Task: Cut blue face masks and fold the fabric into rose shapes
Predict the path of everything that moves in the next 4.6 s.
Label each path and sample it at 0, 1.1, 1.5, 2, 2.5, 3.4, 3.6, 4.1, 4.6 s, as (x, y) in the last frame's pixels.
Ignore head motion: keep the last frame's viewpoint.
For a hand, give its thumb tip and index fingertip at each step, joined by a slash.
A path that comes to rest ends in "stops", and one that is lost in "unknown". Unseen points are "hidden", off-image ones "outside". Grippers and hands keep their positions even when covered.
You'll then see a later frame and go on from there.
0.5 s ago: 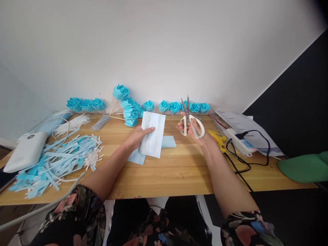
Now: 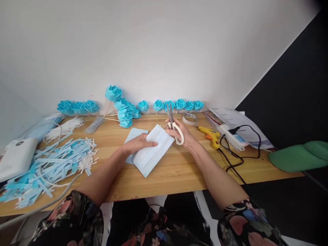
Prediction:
light blue face mask: (153, 150) (150, 149) (150, 149) (149, 145) (150, 144) (152, 140) (156, 127) (160, 120) (149, 127)
white-handled scissors: (172, 125) (171, 127) (175, 124) (176, 123) (175, 124) (172, 124) (180, 120) (184, 120) (173, 124)
left hand: (158, 144)/(159, 143) (155, 142)/(156, 140) (155, 142)/(157, 140) (151, 137)/(155, 134) (151, 136)/(154, 133) (149, 126)/(157, 133) (134, 117)/(154, 122) (155, 134)/(159, 124) (156, 131)/(153, 142)
right hand: (165, 132)/(165, 122) (166, 127)/(164, 123) (172, 123)/(169, 119) (172, 123)/(169, 119) (172, 123)/(169, 119) (165, 131)/(166, 122) (171, 123)/(174, 116) (175, 120)/(177, 116) (165, 127)/(168, 120)

